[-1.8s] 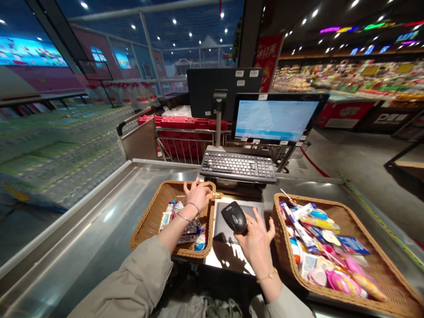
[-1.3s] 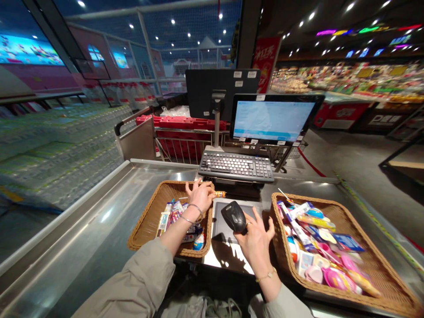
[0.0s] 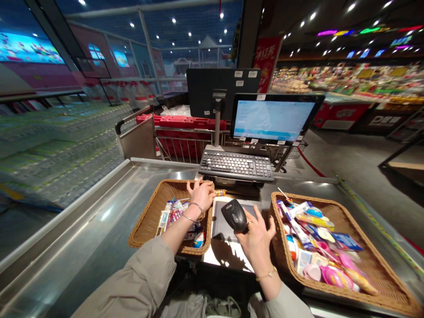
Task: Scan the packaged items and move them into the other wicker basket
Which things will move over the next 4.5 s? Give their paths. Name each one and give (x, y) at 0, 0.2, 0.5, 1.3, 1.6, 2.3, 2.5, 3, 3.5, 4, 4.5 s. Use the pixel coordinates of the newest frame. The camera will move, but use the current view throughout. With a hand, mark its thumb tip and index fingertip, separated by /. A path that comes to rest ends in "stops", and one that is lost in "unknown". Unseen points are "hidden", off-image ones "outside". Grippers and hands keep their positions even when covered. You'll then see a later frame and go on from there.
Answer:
black handheld barcode scanner: (235, 216) (237, 215) (250, 214) (288, 225) (307, 234) (354, 260) (365, 269) (389, 285) (347, 254) (280, 218) (243, 211)
small orange candy stick: (219, 193) (220, 193) (229, 191) (264, 194) (276, 199) (305, 217) (312, 226) hidden hidden hidden hidden
left hand: (215, 193)/(216, 196) (217, 193)/(218, 195) (225, 191)/(226, 193) (260, 193)/(259, 196) (273, 198)/(272, 200) (304, 216)/(304, 218) (311, 223)/(311, 224) (340, 235)/(343, 231) (317, 222)/(317, 205) (258, 205)/(256, 189) (213, 204)/(213, 193)
right hand: (241, 227)/(238, 219) (243, 226)/(240, 219) (255, 225)/(252, 219) (288, 233)/(291, 228) (305, 240)/(309, 239) (351, 267)/(354, 269) (358, 273)/(364, 276) (382, 290)/(381, 295) (344, 261)/(347, 262) (278, 226)/(281, 224) (244, 221)/(245, 221)

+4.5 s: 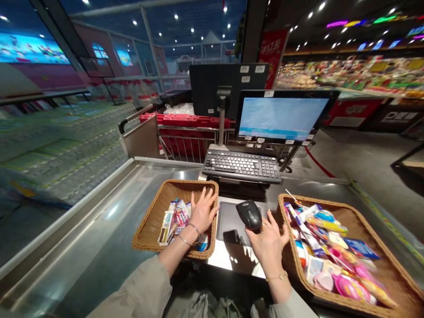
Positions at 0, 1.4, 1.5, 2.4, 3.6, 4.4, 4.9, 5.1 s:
black handheld barcode scanner: (250, 215) (229, 215) (230, 214) (235, 216) (244, 219) (245, 218) (246, 216) (249, 216)
flat white and yellow snack pack: (166, 227) (166, 227) (166, 227) (166, 227) (194, 216) (194, 206) (201, 195) (210, 195)
left hand: (217, 206)/(218, 195) (167, 214)/(176, 209) (167, 213)/(177, 211) (171, 214)/(169, 217) (190, 224)/(190, 212) (188, 211)/(190, 203) (195, 201)/(194, 193) (202, 201)/(201, 193)
right hand: (250, 225)/(252, 225) (228, 225)/(231, 225) (229, 224)/(232, 225) (235, 225)/(237, 226) (244, 229)/(246, 229) (246, 229)/(247, 225) (248, 228)/(249, 225) (251, 229)/(252, 224)

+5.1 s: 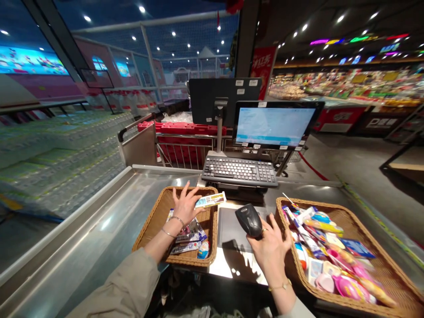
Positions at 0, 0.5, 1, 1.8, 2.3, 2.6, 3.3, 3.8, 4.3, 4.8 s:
black handheld barcode scanner: (249, 220) (253, 220) (253, 221) (255, 225) (264, 227) (280, 231) (328, 249) (357, 264) (394, 284) (412, 292)
flat white and yellow snack pack: (211, 200) (227, 200) (236, 200) (238, 201) (244, 201) (256, 202) (289, 208) (310, 216) (332, 227) (334, 224)
left hand: (202, 207)/(202, 198) (219, 205)/(219, 196) (228, 205)/(229, 195) (229, 206)/(231, 196) (236, 207)/(238, 195) (248, 207)/(250, 197) (278, 211)/(282, 201) (301, 219)/(302, 210) (327, 230)/(325, 220) (332, 228)/(330, 217)
right hand: (252, 232)/(252, 227) (258, 232)/(256, 225) (259, 233)/(256, 227) (261, 237)/(258, 231) (269, 242)/(266, 234) (284, 245)/(283, 238) (324, 257)/(330, 257) (357, 276)/(361, 274) (391, 293)/(393, 294) (407, 300)/(407, 301)

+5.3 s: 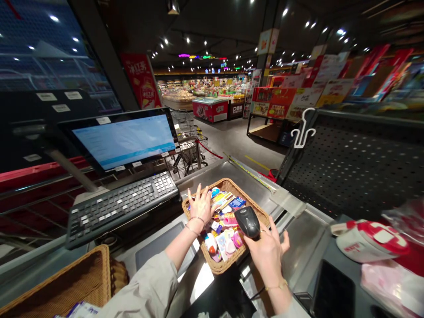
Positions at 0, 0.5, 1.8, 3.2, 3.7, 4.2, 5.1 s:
black handheld barcode scanner: (248, 222) (213, 226) (127, 281) (124, 286) (130, 283) (128, 284) (136, 277)
left hand: (216, 202)/(213, 192) (187, 212)/(183, 201) outside/(58, 308) outside outside outside outside
right hand: (246, 231)/(250, 227) (212, 234)/(218, 228) (130, 295)/(134, 285) (124, 300)/(133, 295) (129, 298)/(138, 293) (129, 299)/(137, 292) (137, 292)/(145, 286)

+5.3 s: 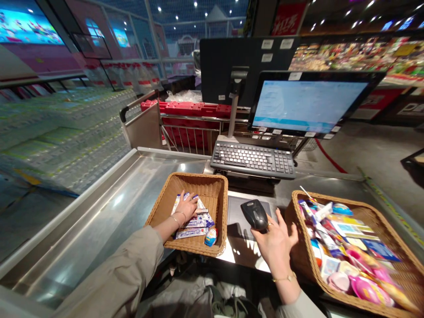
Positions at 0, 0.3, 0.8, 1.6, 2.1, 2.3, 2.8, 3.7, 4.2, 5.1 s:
black handheld barcode scanner: (254, 215) (256, 213) (256, 212) (265, 214) (267, 214) (267, 215) (267, 215) (290, 220) (326, 235) (387, 266)
slim brown chocolate bar: (200, 211) (201, 208) (213, 194) (240, 191) (245, 190) (245, 190) (246, 190) (260, 192) (287, 198) (330, 214)
left hand: (199, 215)/(197, 212) (199, 208)/(198, 208) (208, 195)/(207, 194) (237, 193)/(234, 192) (241, 194)/(239, 193) (241, 194)/(240, 193) (241, 194)/(240, 193) (258, 195)/(256, 194) (287, 201)/(283, 199) (332, 216)/(328, 214)
right hand: (256, 225)/(257, 224) (257, 223)/(259, 222) (257, 223)/(258, 219) (271, 226)/(268, 219) (273, 228)/(269, 221) (272, 227)/(269, 221) (273, 229)/(270, 223) (294, 235)/(293, 227) (325, 246)/(328, 242) (384, 275)/(389, 274)

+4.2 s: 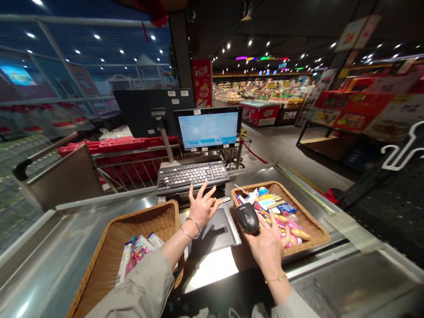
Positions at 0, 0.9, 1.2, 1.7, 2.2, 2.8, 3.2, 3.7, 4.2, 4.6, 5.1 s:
black handheld barcode scanner: (247, 217) (279, 220) (291, 224) (300, 227) (289, 223) (250, 215) (220, 217) (198, 225) (192, 229) stops
slim brown chocolate bar: (223, 201) (251, 200) (261, 208) (268, 239) stops
left hand: (219, 203)/(217, 203) (249, 202)/(247, 201) (258, 206)/(258, 205) (264, 223)/(268, 222) (261, 219)/(264, 210) (228, 215)/(228, 203) (196, 221)/(196, 209) (159, 239)/(160, 227) (137, 250)/(141, 239) (132, 252)/(136, 242) (138, 259)/(141, 251)
right hand: (248, 226)/(250, 222) (278, 227)/(282, 225) (290, 231)/(293, 231) (299, 235)/(302, 235) (290, 230)/(292, 229) (251, 222)/(253, 219) (224, 227)/(223, 223) (202, 234)/(203, 231) (195, 238)/(197, 236) (192, 238)/(195, 237) (194, 235)/(197, 234)

